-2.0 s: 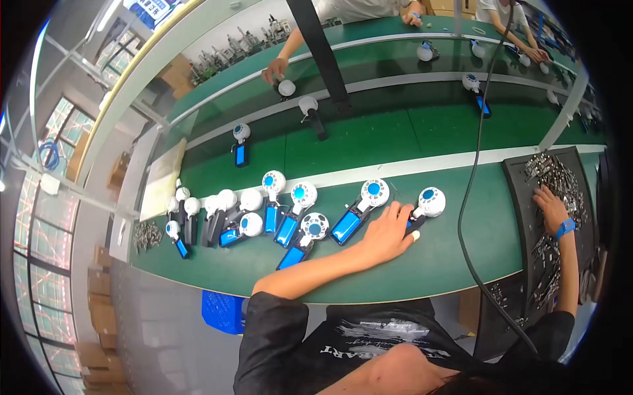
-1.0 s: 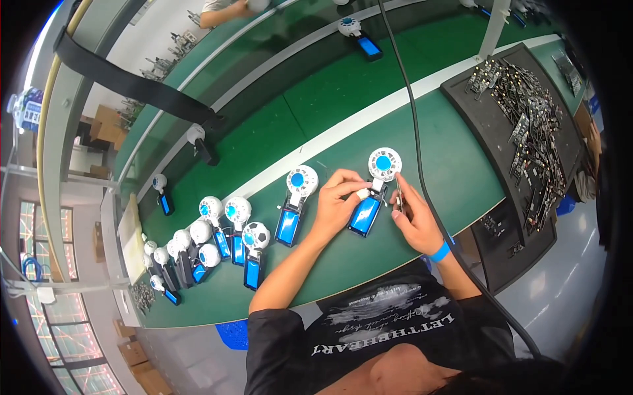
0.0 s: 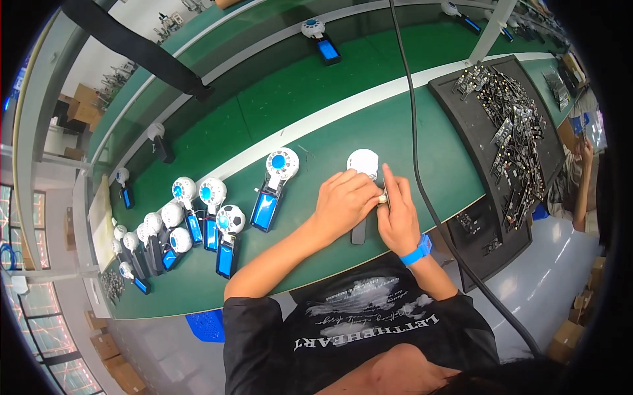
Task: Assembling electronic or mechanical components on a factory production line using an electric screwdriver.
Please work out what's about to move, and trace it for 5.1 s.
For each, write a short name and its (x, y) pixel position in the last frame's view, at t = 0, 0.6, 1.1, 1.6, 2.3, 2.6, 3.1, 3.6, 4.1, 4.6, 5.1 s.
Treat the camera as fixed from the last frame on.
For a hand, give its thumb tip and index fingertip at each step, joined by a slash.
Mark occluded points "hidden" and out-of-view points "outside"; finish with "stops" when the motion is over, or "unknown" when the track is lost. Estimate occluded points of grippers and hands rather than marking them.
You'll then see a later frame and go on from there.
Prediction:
white handheld fan with blue battery: (362, 183) (361, 181) (313, 116) (141, 84) (141, 84) (141, 84) hidden hidden hidden hidden hidden
white handheld fan with blue battery: (158, 139) (158, 139) (158, 139) (139, 156) (336, 187) (361, 174) (371, 184) (374, 188) (359, 186) stops
small circuit board: (386, 197) (383, 195) (331, 111) hidden hidden hidden hidden hidden hidden hidden hidden
small circuit board: hidden hidden hidden hidden hidden hidden (489, 140) (403, 190) (394, 195) (380, 195) (375, 195)
left hand: (375, 199)/(374, 194) (377, 194)/(378, 187) (314, 96)/(299, 102) (144, 158)/(138, 167) (318, 228)/(313, 191) (353, 209)/(346, 176) (359, 190)/(358, 162) (358, 200)/(367, 193) (359, 194)/(360, 186) (364, 200)/(363, 194) (360, 203)/(360, 200)
right hand: (388, 203)/(387, 165) (391, 204)/(382, 168) (408, 193)/(414, 165) (410, 197)/(408, 176) (476, 148)/(473, 124) (499, 137)/(487, 120) (491, 143)/(495, 119) (396, 188)/(408, 155) (392, 193)/(400, 156) (378, 201)/(377, 170) (378, 205)/(371, 181)

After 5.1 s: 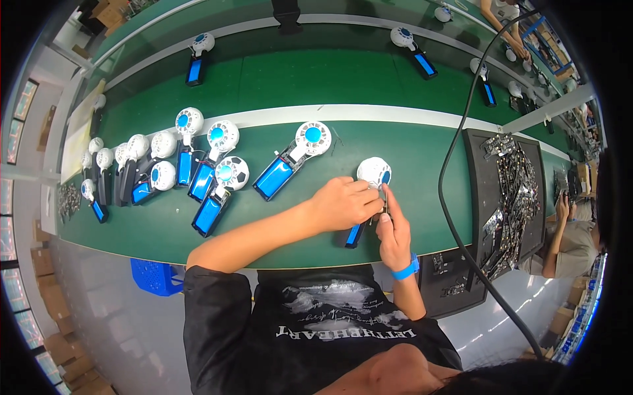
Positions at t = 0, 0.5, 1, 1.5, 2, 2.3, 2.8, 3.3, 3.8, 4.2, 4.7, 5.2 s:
white handheld fan with blue battery: (368, 193) (371, 209) (236, 21) hidden hidden hidden hidden hidden hidden hidden hidden hidden
white handheld fan with blue battery: (199, 56) (199, 56) (199, 56) (156, 69) (348, 180) (374, 174) (372, 182) (358, 185) (356, 189) (363, 193) (392, 208) (252, 15)
small circuit board: (383, 205) (391, 193) hidden hidden hidden hidden hidden hidden hidden hidden hidden hidden
small circuit board: hidden hidden hidden hidden hidden (426, 198) (410, 211) (377, 195) (376, 198) (375, 202) (381, 197) hidden
left hand: (369, 208)/(371, 204) (398, 177)/(395, 165) (233, 20)/(231, 26) (165, 74)/(152, 80) (328, 203)/(327, 172) (361, 183)/(355, 167) (368, 172)/(375, 168) (364, 186)/(369, 178) (363, 193)/(361, 190) (363, 201)/(365, 198) (393, 184)/(395, 175) (246, 12)/(240, 15)
right hand: (383, 216)/(383, 191) (394, 198)/(392, 174) (442, 214)/(452, 189) (481, 214)/(491, 193) (480, 153)/(484, 135) (438, 201)/(428, 190) (415, 219)/(426, 198) (378, 205)/(381, 177) (376, 208)/(378, 183) (374, 218)/(379, 192) (385, 211)/(382, 185) (488, 187)/(497, 169)

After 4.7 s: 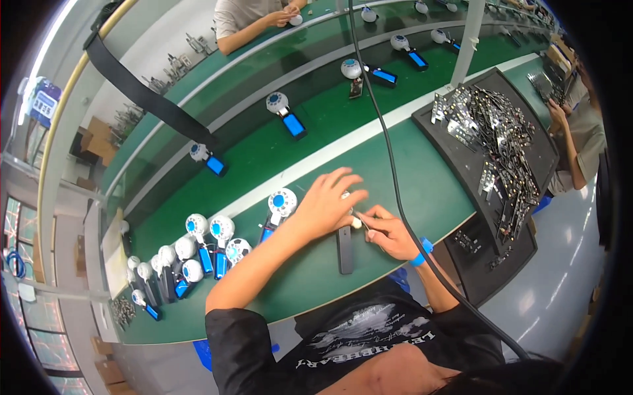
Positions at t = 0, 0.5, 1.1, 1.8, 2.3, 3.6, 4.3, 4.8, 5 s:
white handheld fan with blue battery: (345, 232) (204, 124) (167, 118) hidden hidden hidden hidden hidden hidden
white handheld fan with blue battery: (207, 158) (207, 158) (208, 164) (334, 216) (324, 215) (327, 223) (290, 130) (204, 112) hidden
white handheld fan with attached circuit board: (366, 71) (366, 71) (366, 71) (366, 71) (366, 71) (366, 71) (366, 71) (185, 144) (196, 102)
small circuit board: hidden hidden (431, 159) (383, 225) (349, 215) (351, 224) hidden hidden hidden
left hand: (362, 207)/(357, 199) (200, 121)/(199, 124) (214, 161)/(208, 160) (330, 220)/(335, 212) (332, 220)/(333, 213) (341, 232)/(340, 225) (278, 119)/(275, 132) (228, 140)/(223, 132) (176, 140)/(163, 136)
right hand: (370, 231)/(355, 212) (467, 150)/(464, 128) (439, 176)/(435, 148) (401, 233)/(394, 223) (349, 221)/(343, 197) (361, 231)/(348, 214) (410, 206)/(404, 187) (405, 207)/(399, 196) (402, 211)/(396, 202)

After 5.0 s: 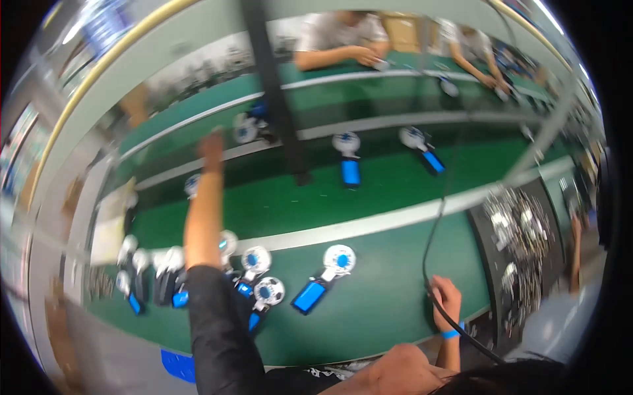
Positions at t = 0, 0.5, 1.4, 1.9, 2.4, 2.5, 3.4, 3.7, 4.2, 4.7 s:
white handheld fan with blue battery: (194, 186) (251, 190) (385, 293) (378, 290) (382, 299) (383, 299) (400, 298) (375, 192) (285, 102) (285, 102)
white handheld fan with blue battery: (420, 147) (420, 147) (420, 147) (420, 147) (420, 147) (420, 147) (420, 147) (420, 147) (290, 165) (422, 287)
small circuit board: hidden hidden (404, 292) (400, 291) (391, 300) (390, 302) (415, 298) (372, 208) hidden hidden
left hand: (226, 138)/(213, 127) (260, 186)/(247, 165) (369, 284)/(374, 279) (369, 294)/(375, 288) (378, 301)/(381, 297) (380, 302)/(382, 299) (413, 286)/(412, 270) (375, 172)/(359, 180) (302, 157)/(276, 151) (417, 286)/(424, 270)
right hand: (435, 290)/(433, 281) (498, 220)/(489, 203) (401, 300)/(407, 271) (397, 295)/(405, 263) (392, 306)/(394, 280) (391, 310)/(394, 283) (414, 311)/(417, 280) (483, 283)/(488, 254) (500, 247)/(489, 233) (497, 239)/(494, 230)

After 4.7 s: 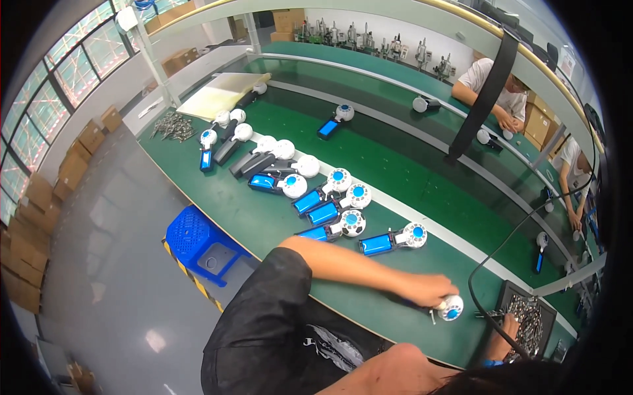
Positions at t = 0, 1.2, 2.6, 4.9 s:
white handheld fan with blue battery: (336, 119) (336, 119) (336, 119) (272, 97)
white handheld fan with blue battery: (445, 306) (443, 285) (428, 281) (376, 77)
small circuit board: (491, 316) (435, 317) (428, 296) hidden
left hand: (440, 304)/(452, 297) (421, 292)/(428, 290) (422, 297)/(424, 295) (266, 110)/(257, 100)
right hand: (502, 325)/(506, 316) (446, 311)/(454, 298) (433, 302)/(436, 286) (460, 326)/(472, 322)

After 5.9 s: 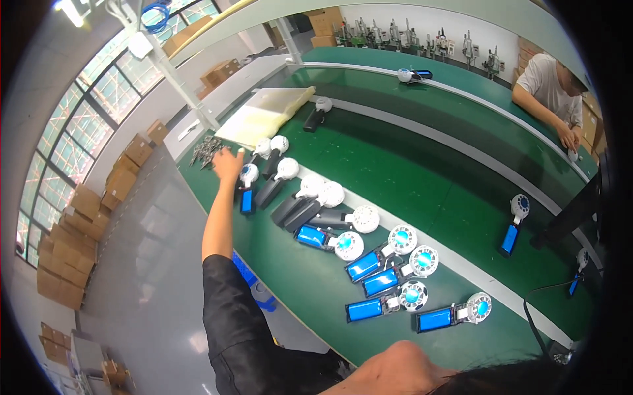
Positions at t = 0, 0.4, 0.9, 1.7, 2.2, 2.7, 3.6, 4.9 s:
white handheld fan with blue battery: (257, 157) (229, 180) stops
white handheld fan with blue battery: (515, 221) (515, 221) (515, 221) (515, 221) (497, 214) (487, 355) (472, 355) (482, 362)
white handheld fan with black handle: (318, 113) (325, 115) (285, 171) (263, 234) stops
small circuit board: hidden hidden hidden (496, 394) (487, 387) (491, 371) (476, 364) (488, 378)
left hand: (241, 154)/(225, 149) (324, 130)/(305, 122) (271, 201)/(259, 188) (318, 207)/(294, 188) (485, 200)/(471, 192) (473, 357)/(474, 342) (470, 355)/(477, 353) (490, 364)/(501, 345)
right hand: (496, 388)/(509, 380) outside outside/(508, 385) (496, 393)/(512, 381) (495, 390)/(504, 374) (500, 366)/(510, 348) (472, 369)/(488, 352) (488, 385)/(502, 367)

